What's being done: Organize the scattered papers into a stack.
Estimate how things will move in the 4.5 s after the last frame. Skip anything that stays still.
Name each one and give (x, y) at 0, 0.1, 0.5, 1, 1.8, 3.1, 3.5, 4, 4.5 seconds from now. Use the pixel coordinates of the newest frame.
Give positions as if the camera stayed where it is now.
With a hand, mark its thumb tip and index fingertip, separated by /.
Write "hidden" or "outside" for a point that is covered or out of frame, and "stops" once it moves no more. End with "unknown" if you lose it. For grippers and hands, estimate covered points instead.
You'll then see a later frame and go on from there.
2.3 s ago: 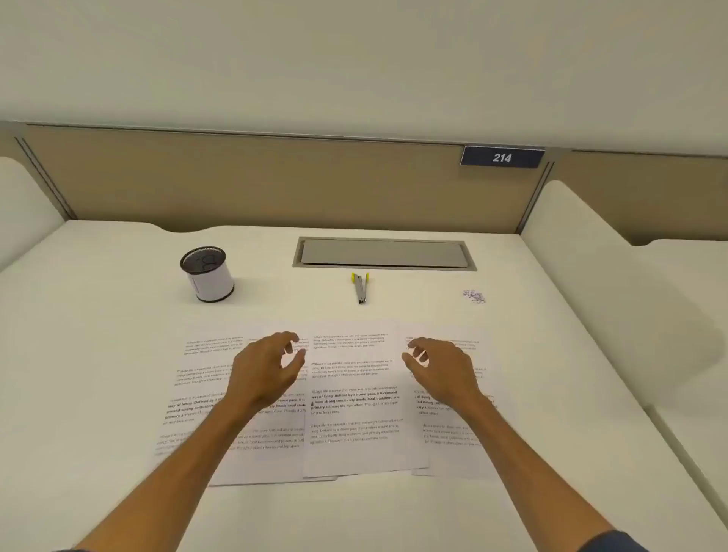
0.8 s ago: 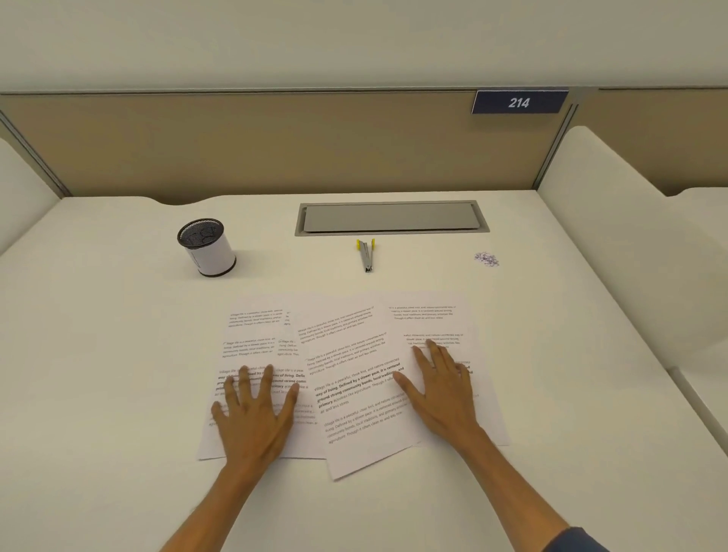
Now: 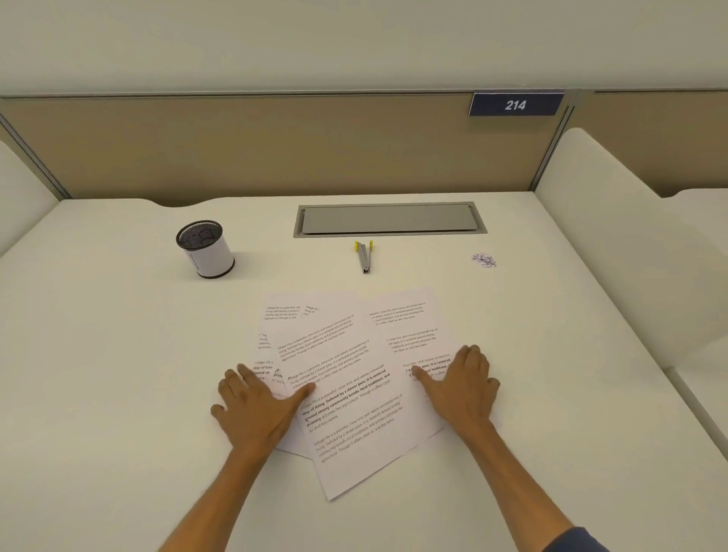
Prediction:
stack of printed white papers: (350, 387) (352, 386) (350, 383) (352, 388) (360, 386) (359, 343) (344, 269) (340, 278) (348, 297)
left hand: (311, 382)/(240, 369) (312, 380)/(249, 372) (309, 377)/(269, 367) (310, 382)/(301, 375) (321, 372)/(311, 355) (326, 333)/(329, 313) (303, 273)/(303, 249) (303, 254)/(307, 238) (311, 245)/(314, 237)
right hand: (417, 365)/(466, 351) (414, 365)/(458, 357) (398, 362)/(434, 354) (399, 359)/(422, 353) (391, 363)/(416, 360) (392, 308)/(394, 302) (387, 260)/(384, 249) (385, 256)/(382, 257) (383, 252)/(387, 251)

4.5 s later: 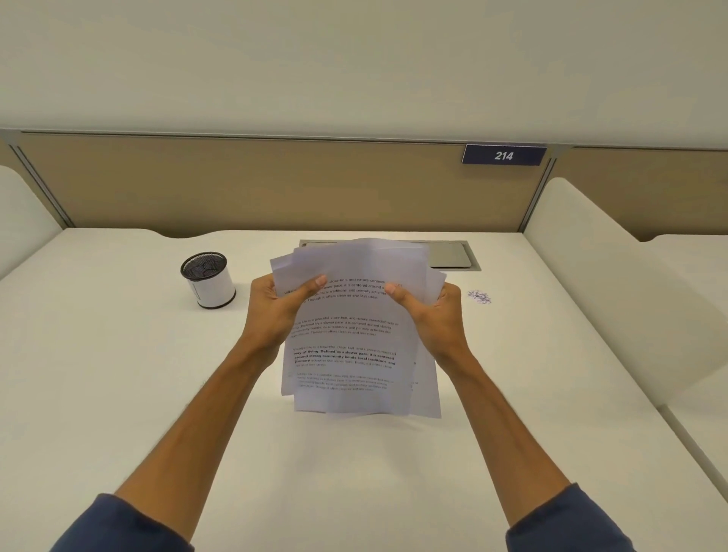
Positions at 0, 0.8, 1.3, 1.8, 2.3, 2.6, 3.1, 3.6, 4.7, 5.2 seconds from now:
stack of printed white papers: (357, 330) (357, 344) (354, 310) (355, 319) (358, 320) (357, 314) (351, 322) (351, 325) (345, 309) (324, 279)
left hand: (321, 279)/(324, 271) (325, 293)/(325, 280) (321, 283)/(324, 271) (327, 281)/(328, 267) (327, 287)/(328, 275) (325, 287)/(328, 279) (326, 311)/(324, 300) (324, 296)/(325, 281) (312, 281)/(312, 271) (280, 273)/(270, 261)
right hand: (389, 287)/(393, 287) (384, 299)/(383, 299) (384, 289)/(380, 283) (383, 282)/(386, 279) (385, 290)/(387, 281) (387, 285)/(389, 281) (377, 313)/(378, 305) (377, 297)/(379, 290) (385, 310)/(384, 304) (374, 337)/(376, 321)

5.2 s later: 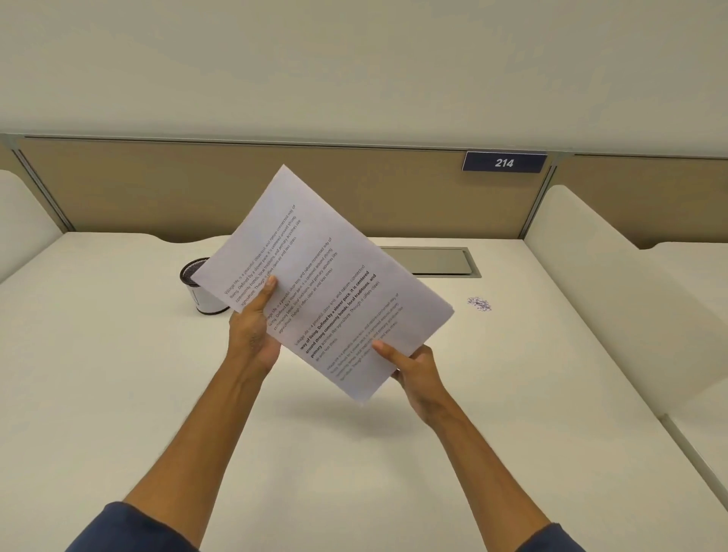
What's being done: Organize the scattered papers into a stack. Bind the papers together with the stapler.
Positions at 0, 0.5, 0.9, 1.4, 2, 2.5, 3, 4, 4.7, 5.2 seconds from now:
stack of printed white papers: (323, 287) (348, 292) (345, 311) (349, 343) (355, 323) (356, 310) (358, 327) (347, 369) (339, 375) (338, 370)
left hand: (279, 281)/(269, 268) (270, 302)/(271, 284) (291, 328)/(289, 318) (294, 343)/(293, 333) (315, 290)/(309, 299) (326, 301)/(329, 291) (336, 321)/(335, 311) (311, 309)/(320, 312) (306, 320)/(316, 324) (305, 318)/(315, 322)
right hand: (373, 345)/(375, 329) (407, 319)/(409, 313) (394, 337)/(396, 332) (403, 340)/(409, 337) (375, 305)/(373, 305) (394, 309)/(387, 306) (384, 333)/(382, 323) (376, 340)/(376, 350) (362, 287)/(378, 289) (355, 284)/(371, 289)

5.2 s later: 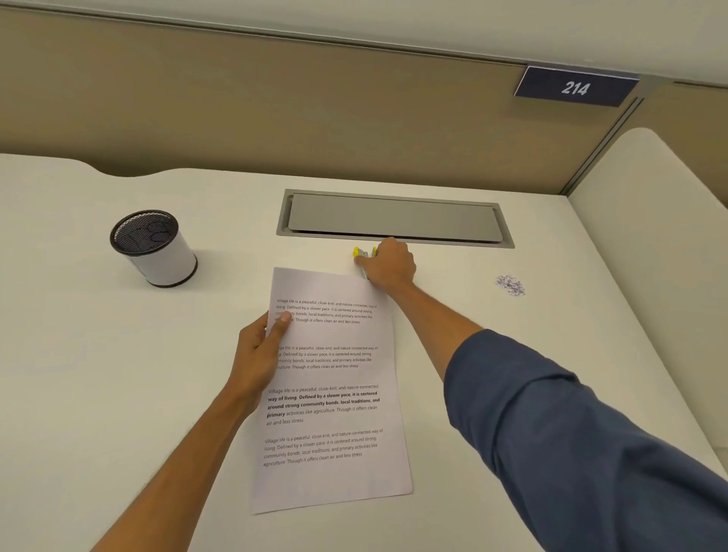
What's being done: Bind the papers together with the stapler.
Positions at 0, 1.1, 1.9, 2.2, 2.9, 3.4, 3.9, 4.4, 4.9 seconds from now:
stack of printed white papers: (331, 385) (345, 398) (352, 416) (355, 419) (370, 413) (369, 412) (371, 415) stops
small grey and yellow stapler: (363, 259) (447, 272) (376, 267) (370, 270) (366, 268) (366, 266) (367, 266) (366, 262) (365, 260)
left hand: (287, 313)/(302, 316) (299, 312)/(314, 307) (319, 315)/(335, 312) (330, 316)/(346, 314) (340, 310)/(354, 309) (338, 310)/(352, 306) (336, 303)/(353, 301) (338, 303)/(356, 304) (332, 304)/(344, 285)
right hand: (356, 255)/(377, 262) (459, 232)/(405, 250) (341, 291)/(348, 242) (337, 296)/(340, 250) (335, 278)/(333, 273) (335, 276)/(334, 276) (337, 277)/(331, 272) (340, 273)/(334, 261) (344, 268)/(336, 253)

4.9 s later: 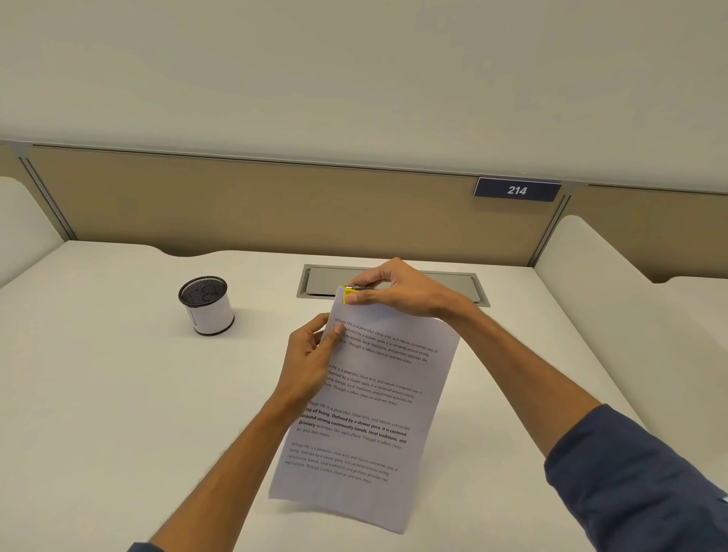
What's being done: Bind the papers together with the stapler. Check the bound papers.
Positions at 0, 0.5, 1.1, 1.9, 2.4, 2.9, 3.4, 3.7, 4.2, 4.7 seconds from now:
stack of printed white papers: (366, 407) (355, 403) (331, 387) (328, 383) (336, 384) (348, 382) (346, 363) (347, 367) (365, 386) (348, 393)
small grey and yellow stapler: (362, 291) (387, 272) (384, 312) (385, 324) stops
left hand: (341, 322)/(349, 311) (328, 322)/(332, 312) (306, 315)/(307, 317) (302, 308)/(300, 309) (298, 305)/(296, 306) (298, 299)/(301, 301) (299, 292)/(297, 288) (290, 277)/(278, 287) (286, 266)/(281, 269) (288, 262)/(310, 271)
right hand: (348, 296)/(344, 290) (371, 274)/(376, 278) (374, 316)/(394, 316) (386, 292)/(400, 314) (379, 305)/(376, 318) (386, 307)/(383, 312) (389, 297)/(385, 303) (389, 290)/(390, 299) (400, 281)/(415, 310) (402, 281)/(403, 296)

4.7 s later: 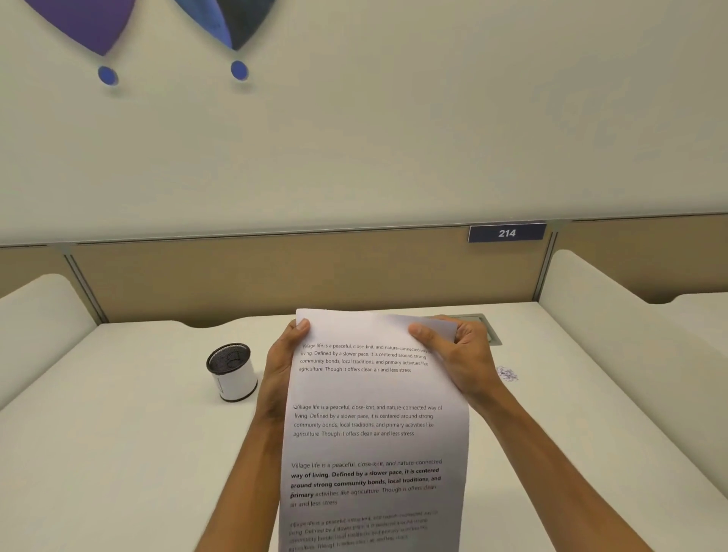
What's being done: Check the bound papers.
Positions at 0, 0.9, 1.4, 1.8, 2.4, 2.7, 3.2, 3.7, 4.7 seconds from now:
stack of printed white papers: (375, 438) (378, 403) (383, 405) (390, 395) (380, 381) (368, 379) (354, 377) (356, 344) (363, 395)
left hand: (312, 322)/(329, 328) (313, 307)/(313, 312) (316, 299)/(313, 308) (315, 306)/(314, 308) (328, 326)/(329, 316) (329, 321)/(326, 311) (340, 314)/(350, 305) (366, 343)/(350, 289) (365, 285)/(367, 294)
right hand: (411, 329)/(414, 342) (404, 307)/(402, 311) (407, 302)/(404, 308) (411, 299)/(407, 301) (411, 289)/(407, 295) (403, 286)/(422, 268) (344, 310)/(348, 295) (378, 298)/(364, 291) (383, 299)/(368, 299)

